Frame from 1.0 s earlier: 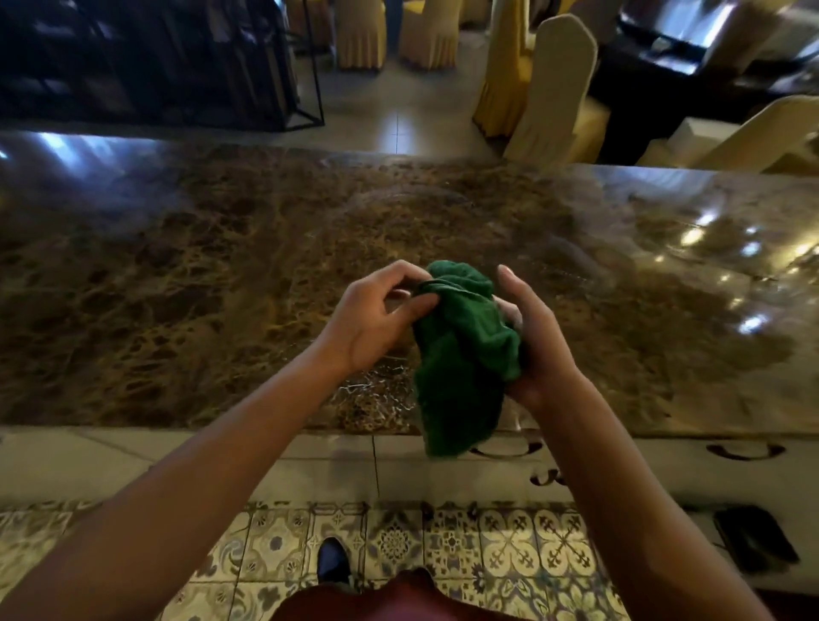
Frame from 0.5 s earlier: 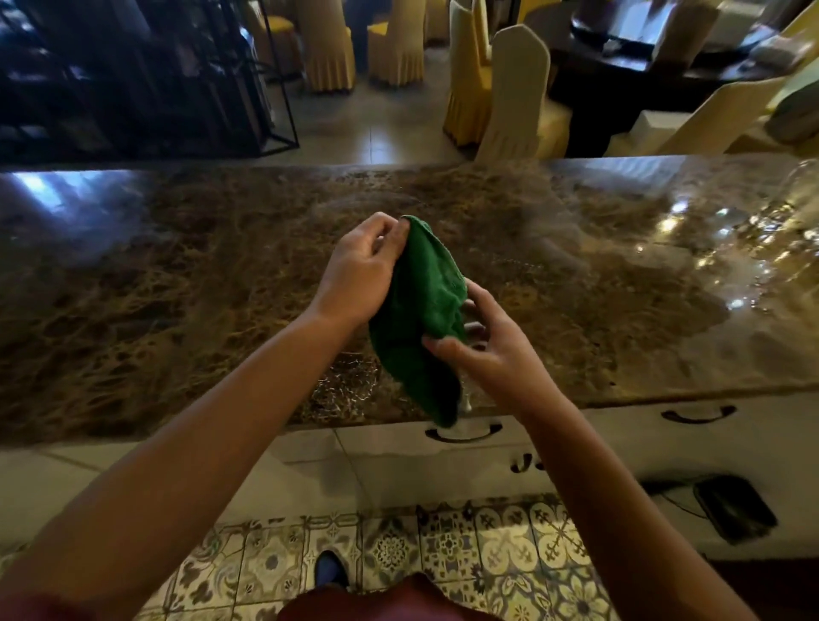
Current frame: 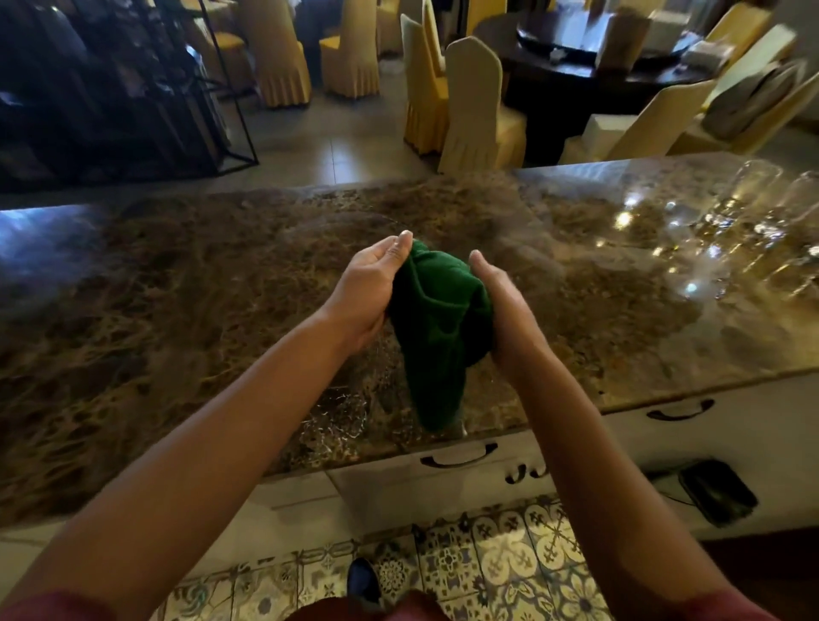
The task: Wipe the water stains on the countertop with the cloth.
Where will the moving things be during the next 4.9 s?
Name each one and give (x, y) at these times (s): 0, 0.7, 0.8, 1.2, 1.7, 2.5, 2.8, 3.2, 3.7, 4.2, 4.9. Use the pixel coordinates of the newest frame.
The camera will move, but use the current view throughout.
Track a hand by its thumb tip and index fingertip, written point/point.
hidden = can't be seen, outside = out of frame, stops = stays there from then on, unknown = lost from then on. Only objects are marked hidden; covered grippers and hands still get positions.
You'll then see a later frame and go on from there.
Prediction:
green cloth: (439, 323) (504, 266) (495, 278) (475, 290) (377, 218) (236, 379) (239, 392) (266, 393) (413, 349) (520, 343) (572, 392)
left hand: (407, 237)/(429, 257) (354, 230)/(354, 233) (350, 255)/(349, 257) (332, 294)/(314, 270) (296, 286)/(278, 261) (156, 310)/(134, 300) (188, 346)/(176, 318) (245, 411)/(227, 379) (451, 391)/(407, 363) (545, 390)/(512, 352) (552, 429)/(553, 386)
right hand: (467, 251)/(454, 267) (500, 241)/(519, 230) (448, 302)/(468, 299) (449, 278)/(484, 263) (354, 214)/(369, 195) (239, 395)/(199, 387) (251, 389)/(231, 348) (290, 365)/(271, 353) (415, 309)/(393, 300) (536, 314)/(519, 299) (597, 399)/(571, 364)

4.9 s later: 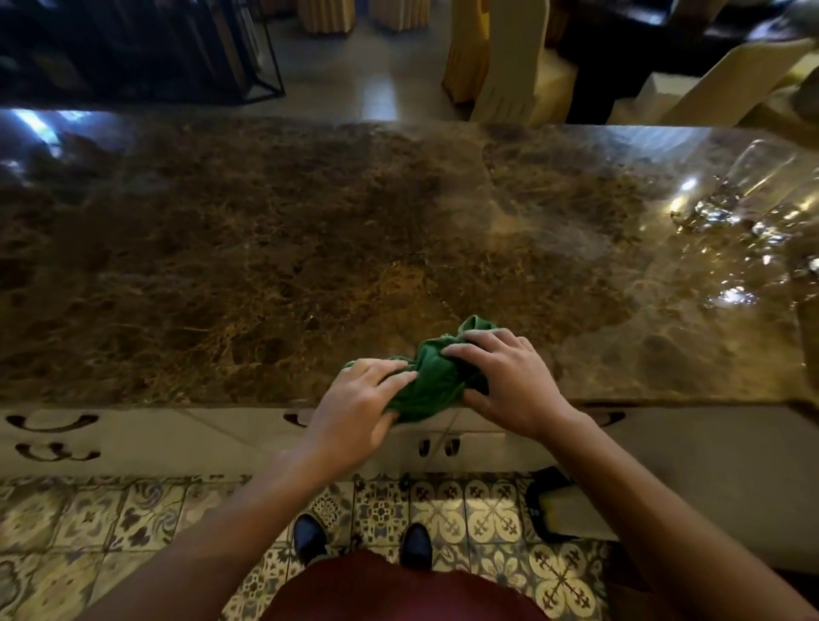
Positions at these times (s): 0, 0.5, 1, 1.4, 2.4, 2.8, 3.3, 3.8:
green cloth: (433, 376) (508, 343) (572, 178) (575, 207) (731, 133) (637, 167) (602, 193) (588, 204)
left hand: (398, 411)/(413, 367) (493, 273)/(503, 300) (577, 59)/(595, 86) (588, 132)/(594, 112) (666, 58)/(702, 42) (552, 166)/(577, 161) (536, 146)/(554, 128) (554, 194)/(541, 176)
right hand: (455, 389)/(444, 347) (543, 323)/(513, 347) (684, 135)/(650, 159) (788, 38)/(763, 87) outside (706, 177)/(694, 190) (674, 168)/(683, 165) (630, 207)/(645, 198)

